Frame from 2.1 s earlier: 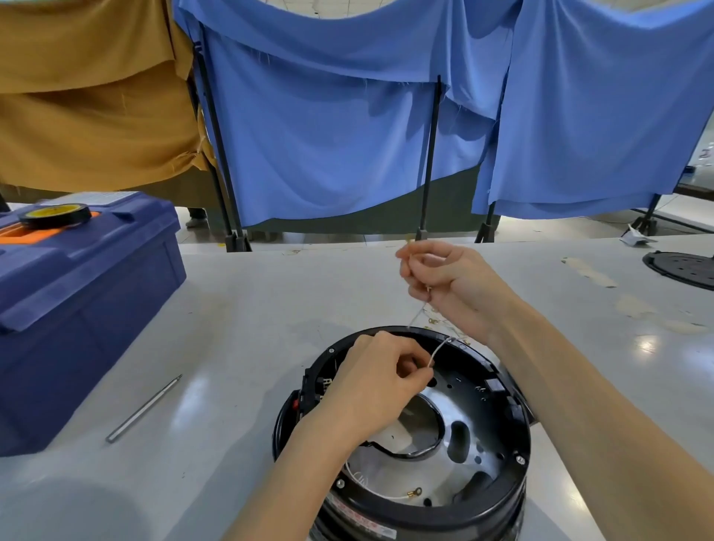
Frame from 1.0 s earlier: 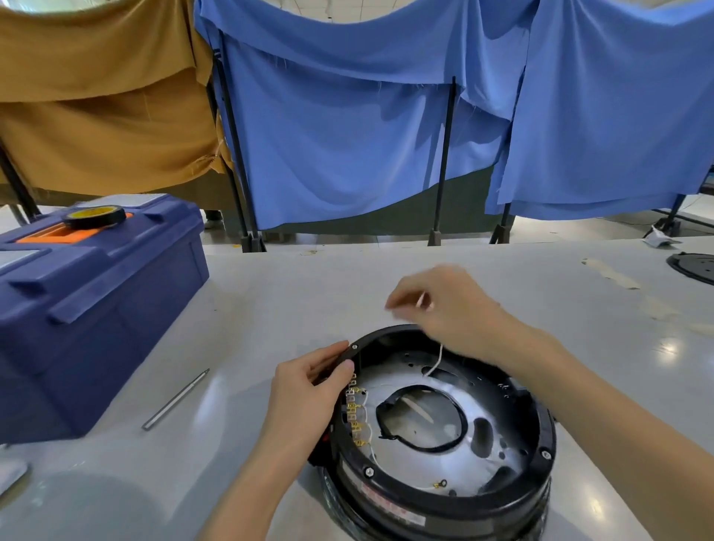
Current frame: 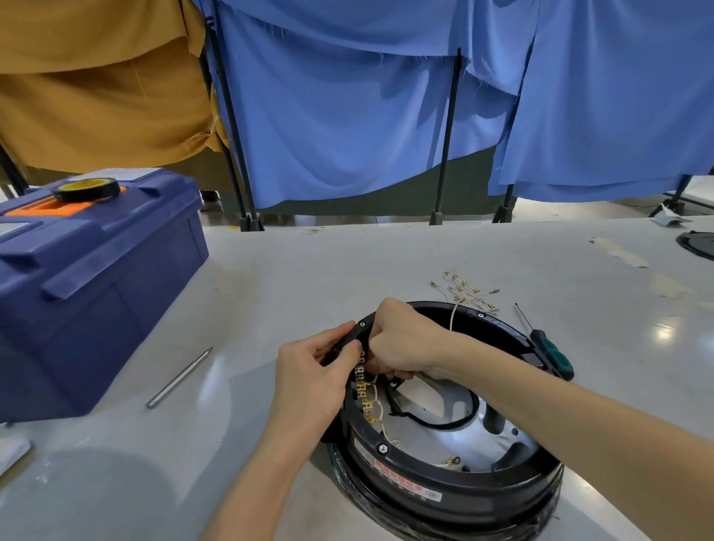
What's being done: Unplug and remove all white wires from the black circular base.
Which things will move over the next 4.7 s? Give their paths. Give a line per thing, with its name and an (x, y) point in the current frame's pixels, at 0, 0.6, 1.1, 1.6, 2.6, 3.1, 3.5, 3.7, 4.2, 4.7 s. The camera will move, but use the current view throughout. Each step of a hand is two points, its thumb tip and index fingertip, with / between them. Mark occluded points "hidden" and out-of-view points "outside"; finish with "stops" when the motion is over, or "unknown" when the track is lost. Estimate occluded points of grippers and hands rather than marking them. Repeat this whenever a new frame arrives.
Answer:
white wire with brass terminals: (452, 321) (470, 329) (468, 330) (465, 333) (462, 339) (465, 344) (494, 343) (501, 337) (509, 355) (485, 429)
left hand: (355, 344)/(356, 322) (357, 342)/(356, 321) (359, 342)/(356, 322) (358, 344)/(354, 321) (356, 344)/(354, 322) (358, 346)/(356, 324) (360, 346)/(358, 324) (362, 346)/(359, 322) (378, 362)/(360, 313) (368, 364)/(360, 317)
right hand: (381, 359)/(385, 367) (393, 361)/(391, 366) (370, 383)/(375, 389) (391, 368)/(388, 380) (382, 367)/(390, 363) (390, 376)/(396, 375) (390, 388)/(399, 394) (380, 381)/(387, 375) (397, 417)/(397, 429) (433, 397)/(451, 397)

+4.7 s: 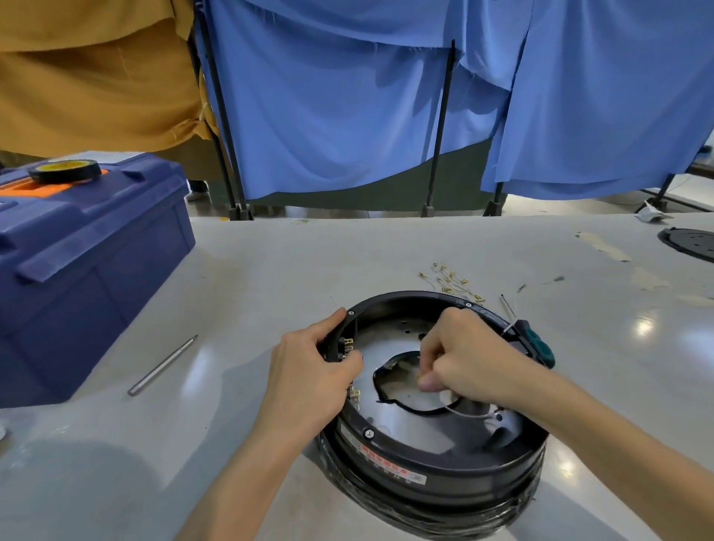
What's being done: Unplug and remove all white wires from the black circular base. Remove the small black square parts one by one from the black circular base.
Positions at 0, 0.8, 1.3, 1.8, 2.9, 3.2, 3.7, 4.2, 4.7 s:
black circular base: (433, 411) (433, 384) (438, 372) (438, 378) (443, 410) stops
white wire with brass terminals: (466, 413) (429, 214) (428, 252) (405, 270) stops
left hand: (354, 351)/(347, 304) (368, 305)/(374, 286) (363, 300)/(374, 281) (363, 302)/(374, 283) (343, 311)/(368, 328) (343, 317)/(366, 331) (345, 322)/(354, 343) (365, 332)/(365, 335) (350, 328)/(352, 343)
right hand: (418, 383)/(435, 383) (431, 184)/(439, 203) (424, 238)/(422, 242) (443, 238)/(438, 243) (370, 342)/(356, 306) (356, 348)/(344, 317) (354, 347)/(345, 313) (352, 349)/(345, 316) (455, 318)/(441, 296)

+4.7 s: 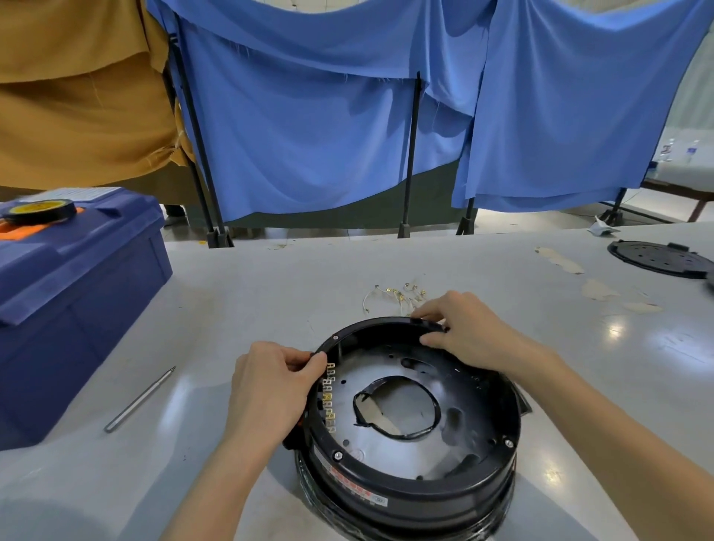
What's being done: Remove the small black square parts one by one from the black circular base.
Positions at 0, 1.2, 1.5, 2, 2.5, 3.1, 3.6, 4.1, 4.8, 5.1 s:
black circular base: (408, 426) (374, 418) (371, 419) (371, 419) (372, 422) (372, 429) (365, 428) (366, 429) (371, 429) (372, 432)
left hand: (323, 352)/(325, 367) (442, 374)/(439, 353) (441, 350)/(438, 341) (451, 344)/(443, 333) (447, 349)/(444, 331) (438, 344)/(433, 330) (410, 324)/(429, 322) (429, 320)/(423, 317) (422, 325)/(426, 317) (410, 323)/(412, 315)
right hand: (421, 337)/(408, 317) (432, 337)/(411, 329) (430, 335)/(413, 328) (431, 334)/(418, 329) (435, 342)/(419, 335) (440, 342)/(417, 331) (435, 333)/(423, 335) (430, 326)/(418, 330) (425, 304)/(413, 329) (419, 321)/(413, 327)

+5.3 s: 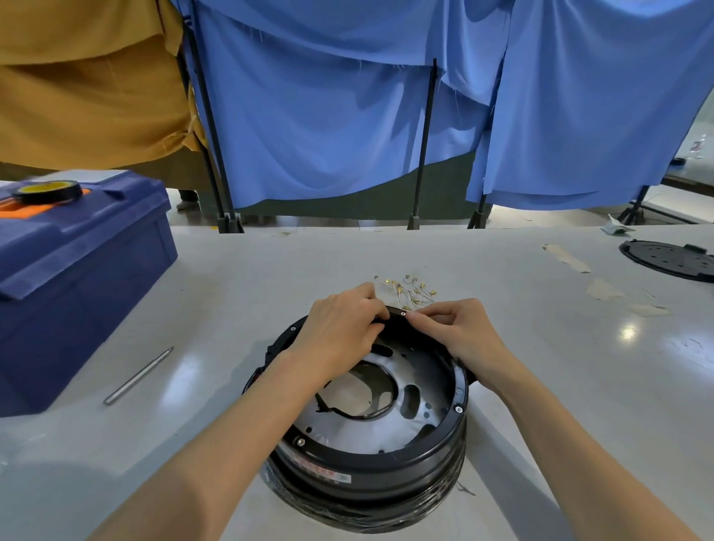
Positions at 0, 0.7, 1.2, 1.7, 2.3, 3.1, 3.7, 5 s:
black circular base: (359, 415) (363, 400) (354, 391) (356, 430) (351, 435) (354, 435) (352, 437) (366, 388)
small black square socket: hidden hidden (447, 337) (466, 382) (466, 382) outside outside (453, 312)
left hand: (385, 313)/(391, 306) (376, 348)/(376, 349) (435, 458)/(406, 442) outside outside outside outside (353, 301)/(365, 287)
right hand: (408, 314)/(405, 320) (424, 357)/(405, 355) (454, 365)/(418, 363) (376, 409)/(400, 452) (393, 461)/(387, 418) (396, 461)/(388, 411) (415, 416)/(399, 421) (458, 304)/(457, 313)

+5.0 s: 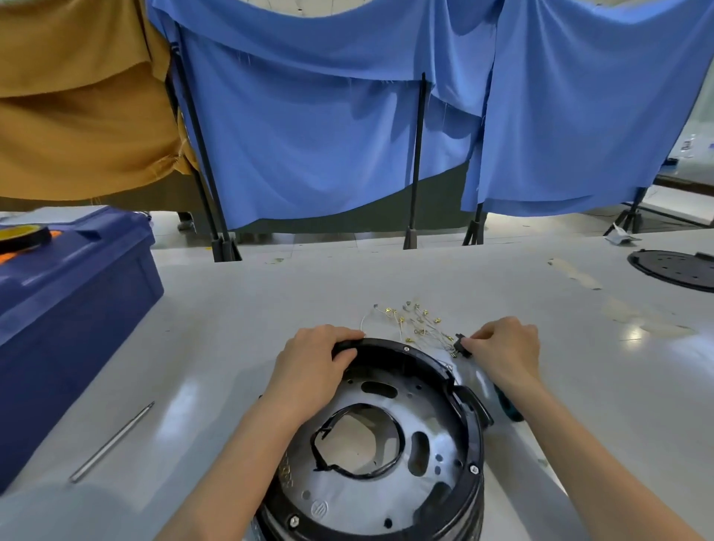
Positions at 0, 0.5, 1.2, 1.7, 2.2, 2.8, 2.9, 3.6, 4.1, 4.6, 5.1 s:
black circular base: (370, 446) (364, 453) (396, 468) (414, 485) (416, 490) (414, 490) (415, 490) (412, 492) (409, 492) (408, 502) (412, 502)
left hand: (352, 344)/(364, 327) (324, 338)/(335, 348) (331, 411)/(322, 367) (337, 407)/(335, 409) (340, 412)/(328, 409) (331, 407)/(311, 402) (331, 405)/(313, 401) (307, 371)/(334, 396) (304, 387)/(328, 386) (302, 419)/(312, 399) (304, 416)/(314, 402)
right hand: (466, 337)/(466, 347) (405, 327)/(402, 328) (438, 357)/(411, 346) (333, 396)/(326, 374) (327, 396)/(326, 373) (327, 404)/(326, 376) (327, 402)/(327, 374) (326, 412)/(329, 375) (326, 424)/(324, 380) (325, 416)/(346, 408) (345, 416)/(353, 421)

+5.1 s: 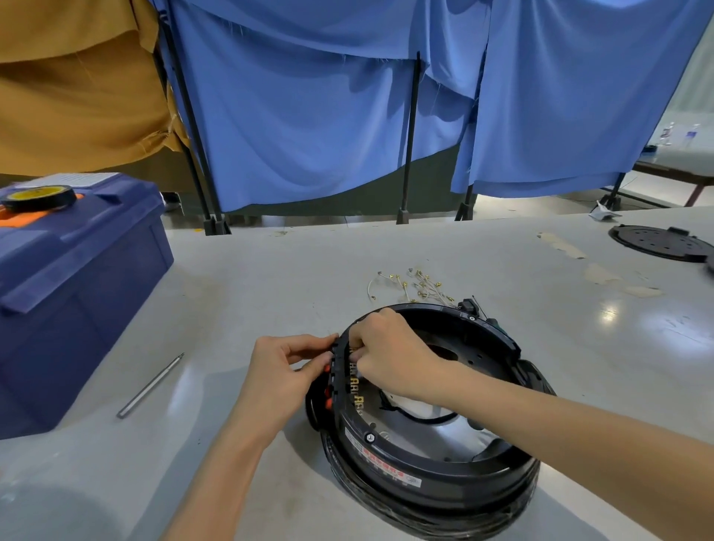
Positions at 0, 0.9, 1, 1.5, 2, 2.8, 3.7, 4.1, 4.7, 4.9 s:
small black square switch with red rocker: (339, 352) (336, 352) (336, 352) (332, 351) (312, 327) (330, 321) (322, 323) stops
left hand: (331, 354)/(342, 338) (321, 360)/(340, 343) (317, 362)/(341, 346) (321, 360)/(341, 344) (304, 335)/(321, 318) (331, 313)/(328, 309) (322, 375)/(339, 358) (317, 374)/(342, 365) stops
right hand: (366, 354)/(375, 357) (364, 352)/(376, 357) (370, 355)/(379, 358) (372, 362)/(374, 366) (353, 306)/(362, 319) (389, 299)/(378, 306) (354, 367)/(361, 371) (359, 359)/(370, 367) stops

